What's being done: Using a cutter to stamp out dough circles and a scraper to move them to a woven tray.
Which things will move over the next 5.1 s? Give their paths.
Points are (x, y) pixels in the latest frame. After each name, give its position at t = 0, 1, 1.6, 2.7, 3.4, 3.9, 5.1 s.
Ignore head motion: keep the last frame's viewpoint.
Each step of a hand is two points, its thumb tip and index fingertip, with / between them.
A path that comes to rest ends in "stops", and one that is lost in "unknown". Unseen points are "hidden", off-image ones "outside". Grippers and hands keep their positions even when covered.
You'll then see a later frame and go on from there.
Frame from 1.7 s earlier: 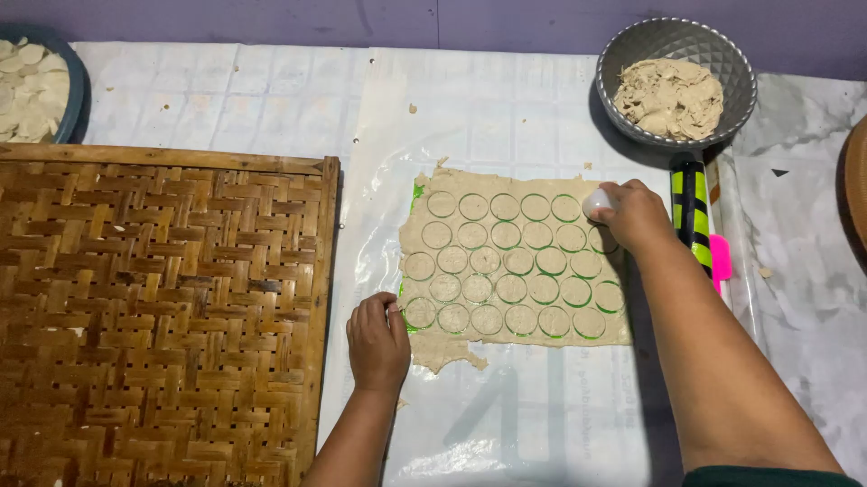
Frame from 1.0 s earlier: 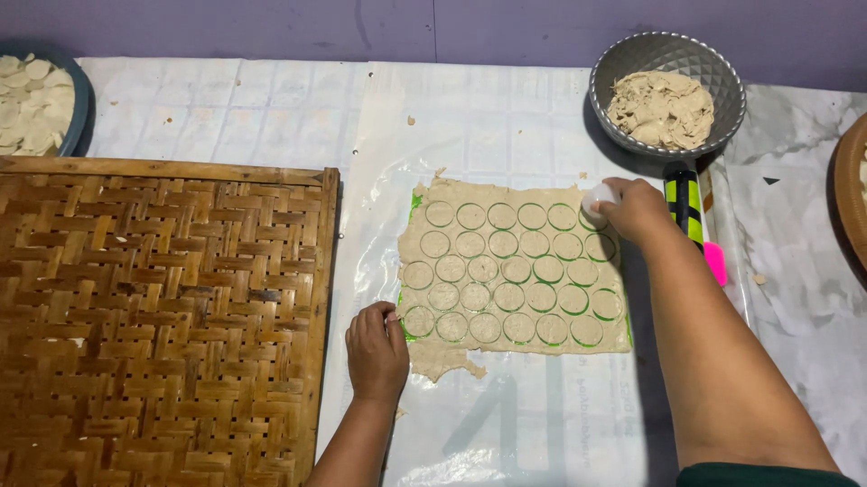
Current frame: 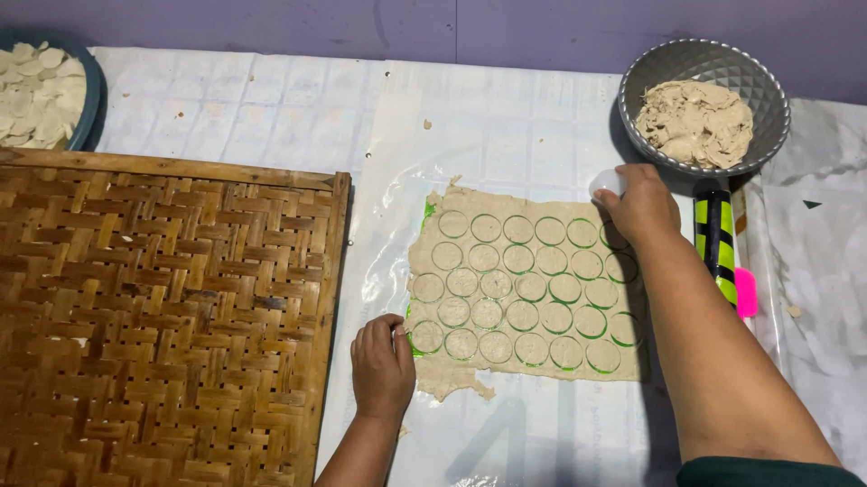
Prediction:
small white round cutter: (606, 187) (513, 195) (474, 204) (511, 178) (546, 168) stops
bunch of dough scraps: hidden hidden hidden hidden (438, 203) (416, 246) (441, 419)
right hand: (599, 195)/(618, 172) (513, 203)/(517, 172) (469, 214)/(467, 184) (503, 188)/(510, 158) (446, 199)/(443, 192) (422, 237)/(423, 230) (465, 443)/(449, 434)

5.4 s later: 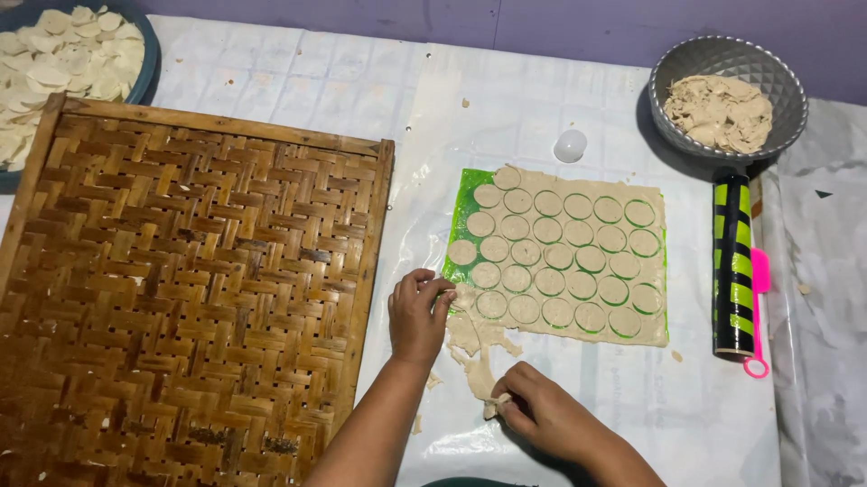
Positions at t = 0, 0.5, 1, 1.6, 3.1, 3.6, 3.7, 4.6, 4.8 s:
bunch of dough scraps: (484, 383) (458, 335) (518, 362) (470, 342) (509, 364) (529, 371) (528, 373) (520, 351) (532, 354)
left hand: (453, 296)/(449, 288) (453, 347)/(445, 316) (509, 387)/(517, 365) (445, 368)/(416, 332) (479, 374)/(482, 364) (503, 365)/(501, 366) (511, 374)/(503, 364) (406, 439)/(390, 439) (433, 428)/(410, 428)
right hand: (503, 409)/(497, 396) (464, 363)/(474, 342) (537, 351)/(538, 345) (479, 361)/(482, 332) (516, 362)/(502, 341) (535, 372)/(522, 351) (533, 372)/(520, 352) (515, 365)/(523, 349) (513, 357)/(508, 325)

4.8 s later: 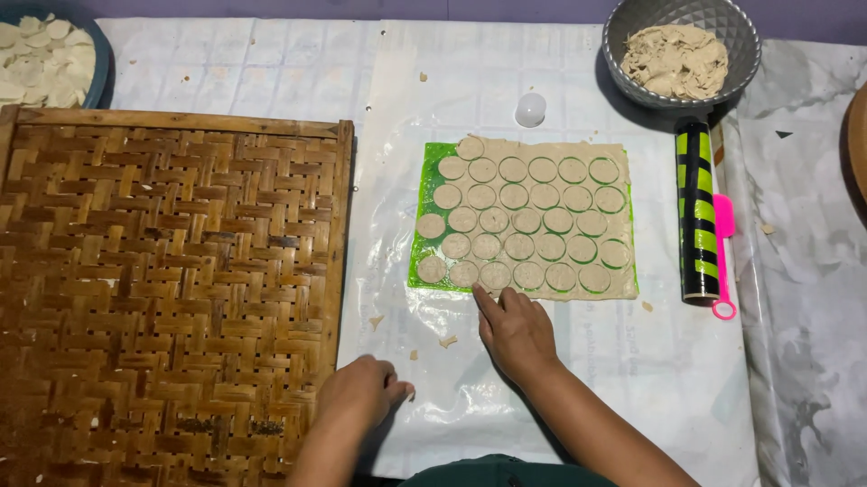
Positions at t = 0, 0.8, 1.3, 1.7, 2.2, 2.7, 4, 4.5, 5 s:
bunch of dough scraps: (500, 311) (547, 315) (564, 315) (563, 317) (577, 321) (620, 304) (606, 305) (619, 300) (631, 284)
left hand: (410, 392)/(388, 394) (497, 325)/(491, 320) stops
right hand: (483, 317)/(476, 285) (532, 313)/(547, 306) (556, 311)/(565, 307) (560, 319)/(569, 304) (576, 314)/(586, 300) (619, 302)/(621, 281) (592, 304)/(602, 297) (613, 310)/(622, 296) (631, 290)/(636, 279)

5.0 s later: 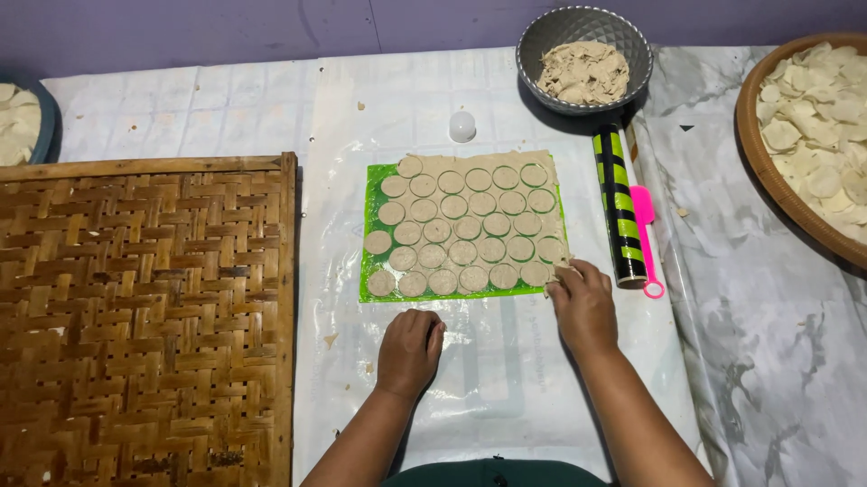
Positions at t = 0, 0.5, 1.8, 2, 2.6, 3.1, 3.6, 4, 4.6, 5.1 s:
bunch of dough scraps: (557, 275) (578, 257) (560, 221) (557, 217) (586, 210) (551, 176) (536, 152) (511, 146) (450, 139) (433, 164)
right hand: (557, 281)/(560, 270) (592, 251)/(588, 242) (555, 229)/(564, 209) (555, 230)/(559, 213) (584, 211)/(585, 208) (549, 186)/(553, 173) (539, 151)/(561, 134) (516, 158)/(532, 140) (457, 151)/(462, 140) (431, 174)/(451, 156)

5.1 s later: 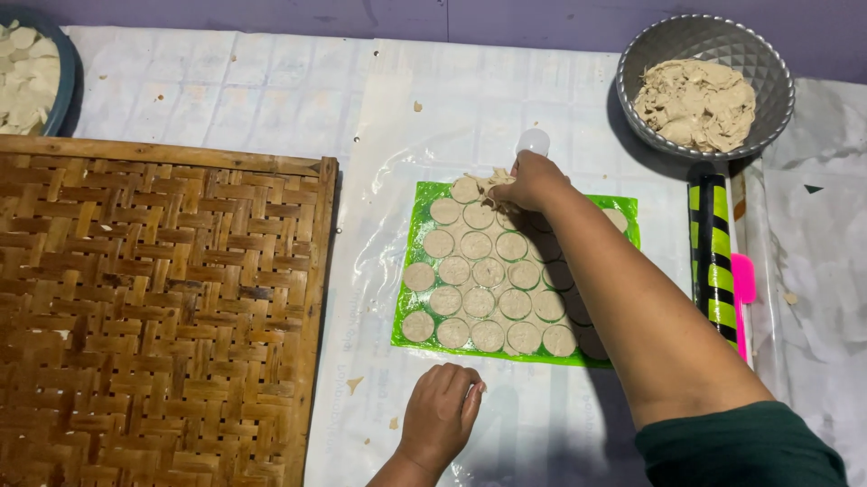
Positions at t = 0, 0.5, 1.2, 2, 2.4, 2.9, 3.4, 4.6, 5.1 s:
pink plastic scraper: (742, 296) (742, 296) (742, 296) (742, 296) (747, 304) (708, 351) (679, 374) (582, 401) (554, 395)
bunch of dough scraps: (497, 188) (525, 121) (586, 162) (604, 175) stops
beige dough circle: (620, 317) (620, 317) (620, 317) (620, 317) (620, 317) (620, 317) (620, 317) (523, 353) (457, 316)
left hand: (480, 388)/(474, 383) (480, 387)/(474, 382) (481, 385)/(475, 380) (483, 384)/(476, 384) (484, 387)/(477, 386) (485, 388)/(477, 386) (486, 389)/(478, 386) (497, 344)/(517, 357) (448, 328)/(449, 317)
right hand: (493, 199)/(519, 180) (518, 126)/(539, 118) (597, 177)/(596, 162) (765, 324)/(771, 316) (737, 333)/(747, 329) (714, 396)/(712, 342) (693, 396)/(676, 367) (603, 423)/(586, 390) (573, 421)/(559, 389)

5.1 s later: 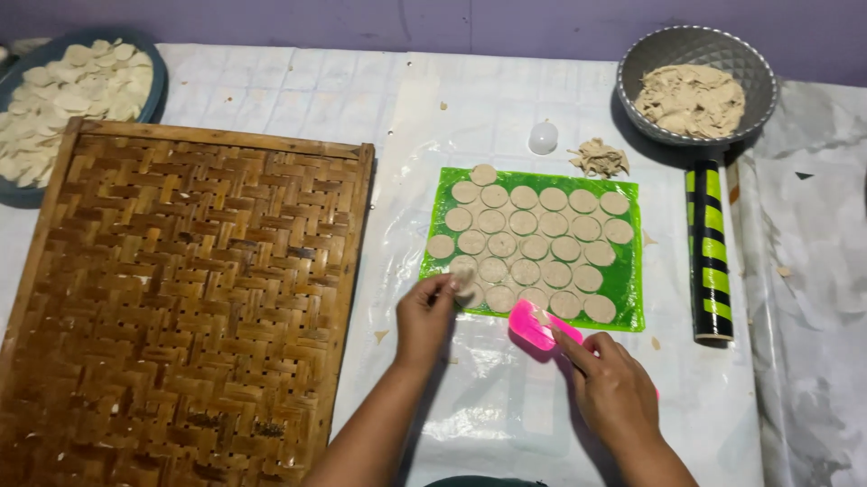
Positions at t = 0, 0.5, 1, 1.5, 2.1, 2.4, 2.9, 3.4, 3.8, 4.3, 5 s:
pink plastic scraper: (546, 330) (546, 338) (548, 337) (564, 322) (645, 278) (645, 260) (640, 256) (633, 249) (594, 246) (510, 290) (544, 310)
beige dough circle: (462, 273) (327, 175) (343, 163) stops
beige dough circle: (618, 231) (618, 231) (618, 231) (618, 231) (618, 231) (618, 231) (618, 231) (608, 225) (563, 229) (450, 261) (339, 191)
left hand: (454, 284)/(455, 277) (322, 183)/(323, 175) (326, 181)/(338, 161) (329, 188)/(307, 143) (461, 295)/(468, 265) (476, 316)/(487, 289) (485, 322)/(497, 298) (486, 318)/(498, 295) (482, 277)/(492, 266) (443, 260)/(447, 256) (334, 186)/(333, 178)
right hand: (566, 364)/(553, 335) (571, 371)/(557, 343) (573, 373)/(561, 342) (585, 360)/(573, 324) (652, 296)/(653, 282) (656, 259)/(665, 271) (655, 262)/(651, 264) (643, 270)/(638, 256) (611, 270)/(607, 249) (523, 317)/(517, 288) (564, 334)/(559, 309)

